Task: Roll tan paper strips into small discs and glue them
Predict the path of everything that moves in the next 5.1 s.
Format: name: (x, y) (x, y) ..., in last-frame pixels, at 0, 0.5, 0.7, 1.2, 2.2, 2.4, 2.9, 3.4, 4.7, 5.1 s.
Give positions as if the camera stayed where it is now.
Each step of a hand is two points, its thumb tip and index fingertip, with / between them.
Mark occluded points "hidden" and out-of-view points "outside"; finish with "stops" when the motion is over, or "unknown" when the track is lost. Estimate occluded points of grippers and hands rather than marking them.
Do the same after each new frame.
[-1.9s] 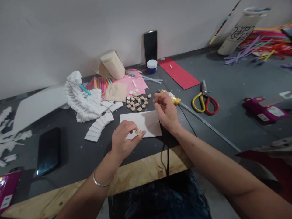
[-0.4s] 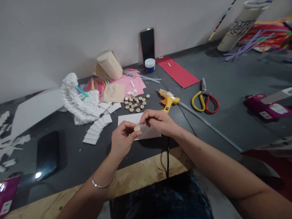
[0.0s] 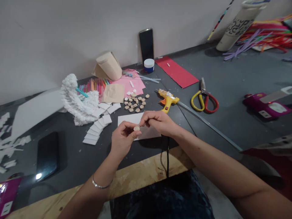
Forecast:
small rolled tan paper disc: (136, 129) (137, 129) (137, 129) (127, 129) (112, 157) (113, 159) (115, 163) (131, 156) (132, 152) (132, 151)
left hand: (143, 131)/(137, 128) (144, 131)/(138, 128) (144, 131)/(138, 126) (132, 132)/(129, 127) (114, 159)/(114, 157) (114, 159)/(116, 155) (115, 162)/(116, 158) (129, 155)/(125, 147) (121, 155)/(123, 157) (109, 151)/(111, 168)
right hand: (150, 123)/(141, 127) (151, 122)/(141, 127) (151, 122)/(141, 127) (153, 115)/(144, 115) (151, 115)/(147, 118) (152, 115)/(147, 118) (154, 116)/(147, 118) (133, 167)/(124, 155) (133, 159)/(130, 151) (132, 157)/(130, 150)

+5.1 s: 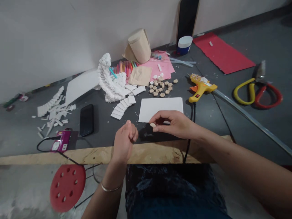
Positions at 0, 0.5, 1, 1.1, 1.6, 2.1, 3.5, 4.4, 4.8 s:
small rolled tan paper disc: (153, 125) (152, 130) (131, 126) (131, 126) (132, 127) (131, 127) (123, 123) (150, 84) hidden
left hand: (133, 121)/(132, 136) (151, 128)/(153, 132) (132, 127)/(132, 126) (131, 127)/(132, 126) (132, 128)/(132, 126) (131, 129)/(131, 127) (124, 124)/(121, 121) (150, 84)/(146, 84) (147, 80)/(149, 79)
right hand: (152, 130)/(150, 124) (152, 134)/(148, 128) (153, 128)/(148, 119) (153, 127)/(148, 119) (155, 126)/(149, 118) (156, 119)/(150, 113) (211, 68)/(203, 73) (206, 67)/(197, 72) (202, 68)/(195, 74)

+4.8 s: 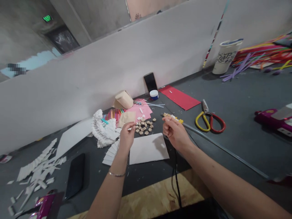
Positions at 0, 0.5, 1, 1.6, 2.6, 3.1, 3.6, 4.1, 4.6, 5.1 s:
tan paper sheet: (127, 118) (128, 119) (119, 118) (142, 153) (148, 149) (148, 153) (149, 152) (149, 161) (148, 153) (148, 154)
left hand: (134, 126)/(136, 125) (124, 131)/(127, 125) (123, 120)/(123, 120) (135, 156)/(135, 146) (136, 152)/(134, 152) (136, 154)/(136, 154) (137, 151)/(143, 158) (148, 153)/(150, 157) (146, 144)/(148, 147) (142, 143)/(146, 150)
right hand: (165, 119)/(164, 120) (161, 121)/(164, 130) (160, 122)/(162, 130) (145, 152)/(146, 153) (155, 142)/(154, 143) (160, 146)/(156, 149) (154, 146)/(153, 139) (155, 155)/(146, 137) (152, 142)/(152, 144) (151, 147)/(154, 148)

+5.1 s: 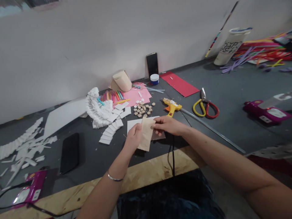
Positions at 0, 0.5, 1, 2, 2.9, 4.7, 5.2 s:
tan paper sheet: (146, 134) (148, 138) (153, 145) (152, 129) (150, 127) (145, 125) (139, 118)
scissors with red and yellow handles: (205, 104) (205, 104) (205, 104) (205, 104) (205, 104) hidden (175, 153)
left hand: (141, 123)/(144, 131) (145, 125)/(146, 134) (154, 130)/(151, 139) (144, 128)/(144, 132) (153, 130)/(152, 127) (142, 125)/(144, 126) (138, 117)/(139, 117)
right hand: (151, 127)/(153, 129) (153, 122)/(152, 127) (151, 128)/(156, 131) (156, 116)/(162, 122) (151, 124)/(157, 129) unknown

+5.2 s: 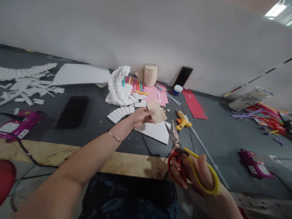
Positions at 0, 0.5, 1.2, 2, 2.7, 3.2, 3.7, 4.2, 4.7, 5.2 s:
tan paper sheet: (156, 112) (155, 101) (151, 98) (151, 98) (152, 99) (153, 100) (154, 100) (154, 101) (154, 100) (154, 97)
scissors with red and yellow handles: (184, 156) (169, 132) (176, 125) (176, 126) (176, 126) (175, 126) (174, 125) (173, 124) stops
left hand: (156, 111)/(157, 112) (154, 102)/(154, 102) (149, 97)/(149, 98) (150, 98)/(151, 98) (151, 98)/(151, 99) (154, 100)/(154, 102) (154, 101)/(155, 102) (154, 101)/(154, 104) (154, 101)/(153, 103) (159, 101)/(156, 98)
right hand: (203, 153)/(176, 165) (174, 131)/(161, 132) (183, 117)/(168, 128) (182, 116)/(169, 127) (180, 117)/(168, 127) (178, 118)/(166, 128) (178, 115)/(168, 130) (178, 112)/(166, 125) (176, 113)/(167, 125) (174, 114)/(164, 124)

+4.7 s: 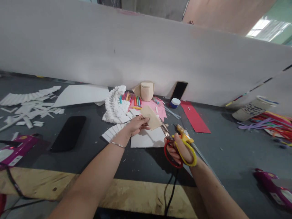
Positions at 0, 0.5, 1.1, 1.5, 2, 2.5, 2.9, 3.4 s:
tan paper sheet: (151, 117) (151, 115) (151, 117) (152, 117) (151, 117) (154, 120) (154, 120) (156, 121)
left hand: (151, 118)/(150, 120) (156, 119)/(153, 115) (160, 121)/(157, 118) (159, 121)/(157, 118) (159, 121)/(157, 118) (163, 125)/(161, 123) (162, 125)/(160, 121) (163, 128)/(162, 124)

